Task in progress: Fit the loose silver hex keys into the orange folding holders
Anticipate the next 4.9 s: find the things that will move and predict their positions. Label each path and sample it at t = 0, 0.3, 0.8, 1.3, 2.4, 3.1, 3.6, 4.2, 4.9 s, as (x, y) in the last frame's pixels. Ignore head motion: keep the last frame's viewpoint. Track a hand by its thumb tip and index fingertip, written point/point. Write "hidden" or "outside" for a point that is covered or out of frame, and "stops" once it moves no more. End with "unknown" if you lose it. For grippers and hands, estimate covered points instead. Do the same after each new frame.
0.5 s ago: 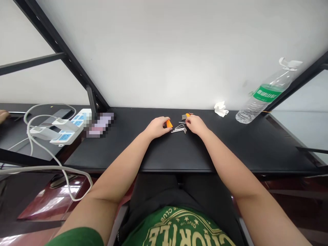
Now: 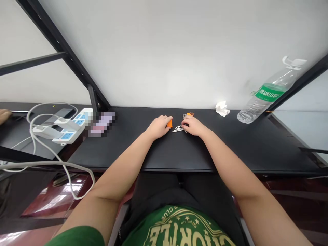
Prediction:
right hand: (183, 126)/(182, 127) (188, 126)/(186, 128) (190, 127)/(186, 128) (183, 131)/(183, 130) (185, 131)/(181, 130) (180, 129)/(179, 130) (184, 131)/(182, 132) (184, 130)/(185, 133) (183, 128)/(177, 127)

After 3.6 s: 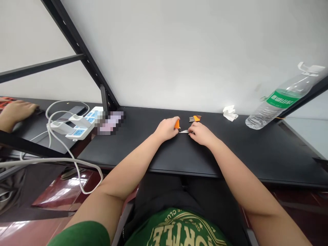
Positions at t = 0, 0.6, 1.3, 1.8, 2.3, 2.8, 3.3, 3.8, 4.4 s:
left hand: (176, 129)/(179, 120) (174, 128)/(176, 119) (177, 131)/(180, 123) (179, 133)/(182, 125) (179, 133)/(181, 126) (181, 129)/(183, 122) (182, 132)/(184, 124) (175, 128)/(178, 118) (178, 130)/(181, 122)
right hand: (190, 133)/(188, 134) (190, 132)/(191, 135) (190, 130)/(183, 129) (189, 130)/(183, 130) (189, 130)/(182, 130) (184, 125)/(188, 128) (185, 129)/(186, 132) (191, 135)/(191, 137) (188, 129)/(188, 131)

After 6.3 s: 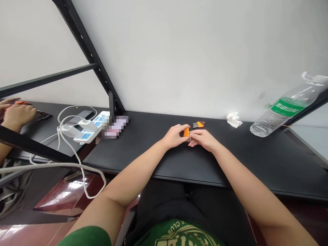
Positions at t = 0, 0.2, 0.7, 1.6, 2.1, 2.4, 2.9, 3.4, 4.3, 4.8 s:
left hand: (188, 138)/(190, 128) (188, 137)/(190, 128) (182, 134)/(184, 126) (181, 135)/(184, 127) (184, 137)/(187, 128) (184, 137)/(187, 129) (187, 139)/(190, 135) (186, 138)/(187, 129) stops
right hand: (189, 134)/(187, 135) (188, 133)/(186, 137) (196, 138)/(194, 139) (198, 140)/(198, 143) (194, 134)/(194, 136) (195, 133)/(191, 135) (191, 134)/(190, 135) (200, 138)/(200, 140) (196, 134)/(195, 137) (195, 133)/(193, 136)

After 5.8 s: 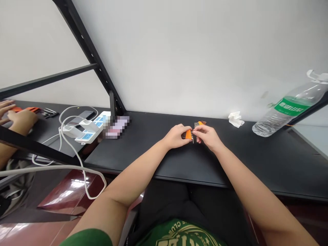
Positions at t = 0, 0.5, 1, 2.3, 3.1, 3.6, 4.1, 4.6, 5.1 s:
left hand: (190, 139)/(193, 132) (188, 137)/(189, 127) (188, 138)/(188, 128) (187, 140)/(188, 131) (192, 143)/(193, 134) (186, 139)/(189, 130) stops
right hand: (192, 132)/(194, 133) (198, 134)/(199, 136) (200, 136)/(199, 138) (196, 133)/(195, 136) (190, 131)/(195, 134) (203, 132)/(201, 131) (201, 140)/(202, 140) (198, 135)/(196, 136) (198, 134)/(195, 135)

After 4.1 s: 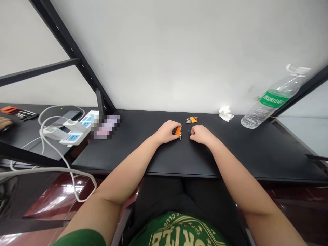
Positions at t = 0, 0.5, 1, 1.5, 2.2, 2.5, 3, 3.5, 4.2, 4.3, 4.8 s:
bunch of silver hex keys: hidden hidden hidden (186, 135) (184, 132) (184, 132) (182, 132) (184, 128) (190, 128) (190, 130) (188, 131)
left hand: (177, 136)/(181, 128) (178, 136)/(181, 127) (178, 136)/(181, 128) (184, 139)/(186, 129) (183, 138)/(184, 133) (184, 140)/(185, 132) (182, 137)/(182, 129) (183, 135)/(182, 131) (177, 133)/(174, 130) stops
right hand: (192, 136)/(193, 136) (189, 131)/(187, 132) (189, 130)/(186, 132) (185, 126)/(187, 129) (182, 139)/(181, 128) (181, 139)/(181, 130) (183, 134)/(182, 131) (187, 128)/(182, 127) (195, 126)/(191, 126) (195, 127)/(191, 128) (194, 129)/(192, 130)

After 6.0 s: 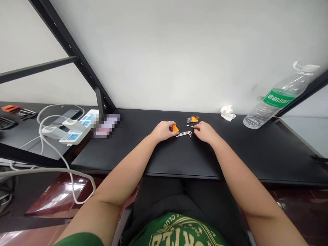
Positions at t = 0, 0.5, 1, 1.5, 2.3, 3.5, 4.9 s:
orange hex key holder: (175, 128) (173, 124) (177, 129) (181, 130) (179, 130) (174, 126) (174, 126)
left hand: (179, 133)/(176, 128) (178, 129)/(176, 123) (180, 134)/(179, 126) (184, 136)/(185, 125) (180, 135)/(182, 127) (177, 131)/(177, 125) (177, 131)/(177, 124)
right hand: (195, 129)/(193, 132) (189, 133)/(190, 134) (189, 133)/(186, 132) (183, 129)/(182, 128) (188, 125)/(191, 128) (195, 127)/(192, 127) (193, 126)/(194, 129)

